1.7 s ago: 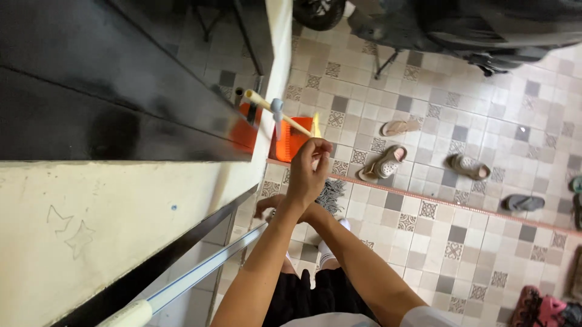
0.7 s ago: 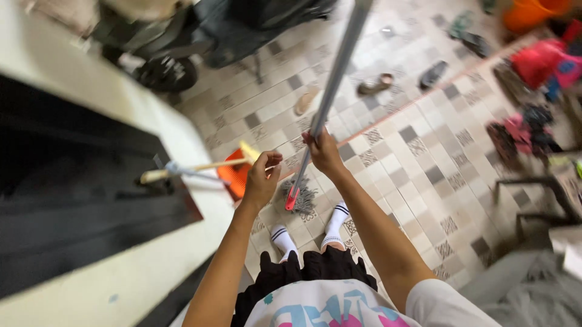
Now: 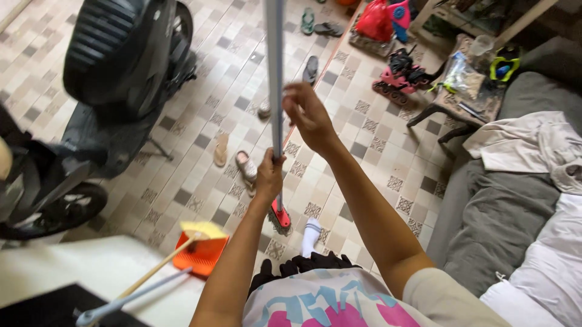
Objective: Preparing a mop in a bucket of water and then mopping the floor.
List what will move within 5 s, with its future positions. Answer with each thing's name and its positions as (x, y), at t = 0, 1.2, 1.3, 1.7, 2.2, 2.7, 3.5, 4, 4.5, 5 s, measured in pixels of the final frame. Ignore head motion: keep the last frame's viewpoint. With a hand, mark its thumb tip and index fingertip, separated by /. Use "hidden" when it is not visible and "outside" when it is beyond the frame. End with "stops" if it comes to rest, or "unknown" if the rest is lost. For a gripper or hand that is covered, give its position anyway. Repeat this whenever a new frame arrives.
mop with light blue handle, red head and grey strings: (276, 132) (362, 38) (371, 28) outside outside outside outside outside outside outside
left hand: (283, 154)/(280, 155) (318, 24)/(318, 19) (316, 23)/(316, 18) (323, 10)/(322, 4) outside outside outside outside outside outside
right hand: (286, 102)/(284, 94) (355, 55)/(356, 54) (360, 44)/(361, 44) (385, 6)/(386, 8) outside outside outside outside outside outside

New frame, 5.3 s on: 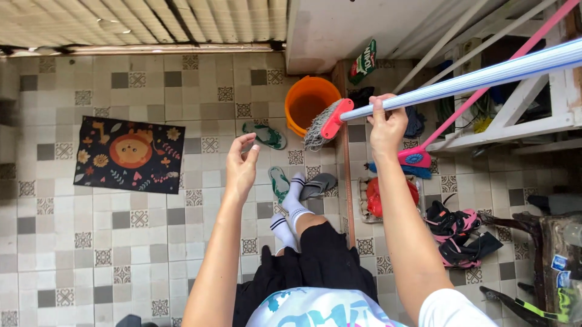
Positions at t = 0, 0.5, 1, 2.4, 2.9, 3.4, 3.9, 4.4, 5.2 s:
mop with light blue handle, red head and grey strings: (406, 100) (381, 76) (353, 87) (327, 87) (327, 92) (332, 98) (340, 93) (337, 96) (335, 95)
left hand: (257, 146)/(254, 134) (262, 102)/(260, 94) (270, 99)/(270, 94) (299, 108)/(300, 100) stops
right hand: (377, 98)/(378, 97) (354, 75)/(355, 75) (331, 84)/(334, 81) (316, 89)/(318, 90) (317, 96)/(319, 96) (320, 106)/(322, 107) (332, 93)/(333, 93) (326, 88)/(328, 93) (324, 92)/(325, 98)

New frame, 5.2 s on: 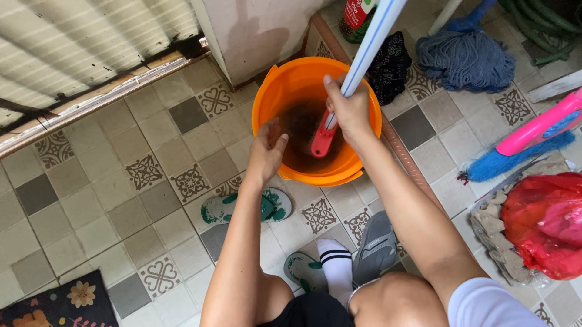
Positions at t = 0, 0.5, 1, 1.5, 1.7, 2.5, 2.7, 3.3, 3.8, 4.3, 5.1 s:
mop with light blue handle, red head and grey strings: (356, 74) (373, 70) (341, 99) (369, 62) (392, 51) (352, 84) (373, 64) (371, 73) (354, 95) (414, 67) (339, 85)
right hand: (327, 80)/(335, 92) (344, 65)/(345, 75) (312, 119)/(313, 121) (337, 76)/(346, 76) (353, 59)/(365, 62) (322, 103)/(325, 109) (339, 76)/(346, 86) (343, 81)/(344, 88) (327, 109)/(327, 115) (373, 59)/(382, 77) (317, 98)/(318, 116)

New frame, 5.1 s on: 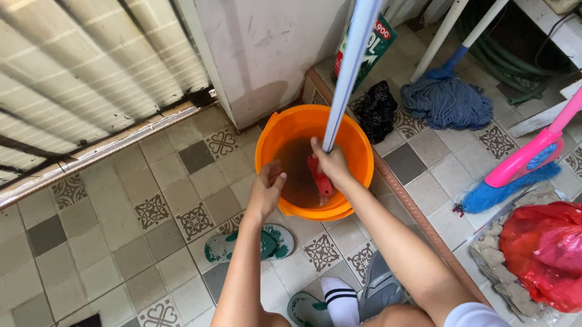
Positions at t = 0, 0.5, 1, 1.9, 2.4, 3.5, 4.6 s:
mop with light blue handle, red head and grey strings: (333, 127) (365, 106) (356, 119) (390, 101) (342, 123) (345, 121) (386, 110)
right hand: (314, 138)/(316, 154) (336, 106)/(344, 125) (326, 121)/(326, 130) (362, 97)/(364, 113) (322, 129)/(323, 140) (315, 123)/(320, 135) (355, 106)/(360, 116)

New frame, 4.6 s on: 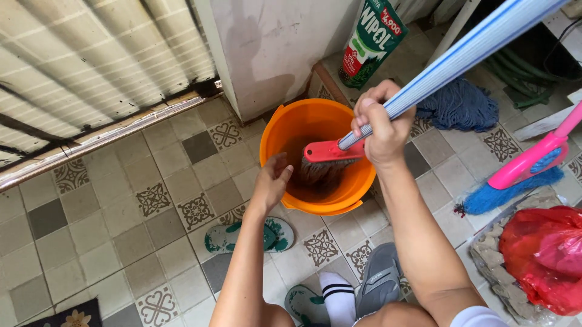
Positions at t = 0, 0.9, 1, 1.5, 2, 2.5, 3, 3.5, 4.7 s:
mop with light blue handle, red head and grey strings: (398, 104) (288, 127) (265, 137) (231, 203) (287, 184) (286, 185) (284, 185) (291, 186) (277, 187)
left hand: (290, 167)/(285, 153) (307, 171)/(314, 159) (310, 172)/(317, 156) (275, 157)/(272, 145) (292, 188)/(282, 166) (282, 200)/(283, 180) (274, 156)/(282, 160) (278, 137)/(311, 149) (258, 136)/(302, 146)
right hand: (367, 99)/(372, 109) (286, 154)/(294, 159) (281, 167)/(285, 165) (268, 189)/(259, 178) (302, 156)/(307, 156) (323, 140)/(316, 142) (311, 141)/(307, 145) (307, 161)/(298, 163) (334, 144)/(318, 152)

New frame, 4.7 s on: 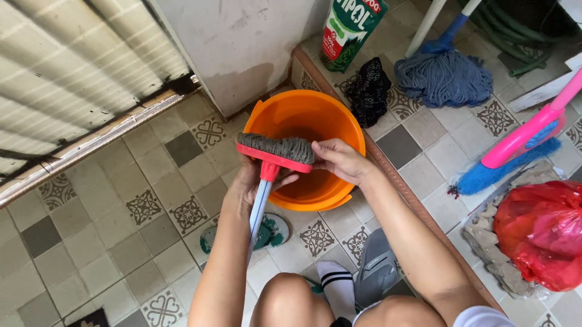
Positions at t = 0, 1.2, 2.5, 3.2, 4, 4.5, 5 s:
mop with light blue handle, red head and grey strings: (263, 193) (280, 200) (295, 223) (291, 220) (292, 228) (288, 227) (302, 220)
left hand: (236, 141)/(286, 145) (259, 141)/(300, 137) (294, 174)/(305, 178) (281, 155)/(310, 158) (283, 163)/(309, 164) (277, 167)/(298, 168) (312, 170)/(315, 168)
right hand: (317, 143)/(302, 152) (314, 148)/(325, 150) (299, 127)/(305, 117) (315, 117)/(311, 115) (330, 108)/(286, 113) (317, 109)/(307, 108) (295, 127)/(301, 123)

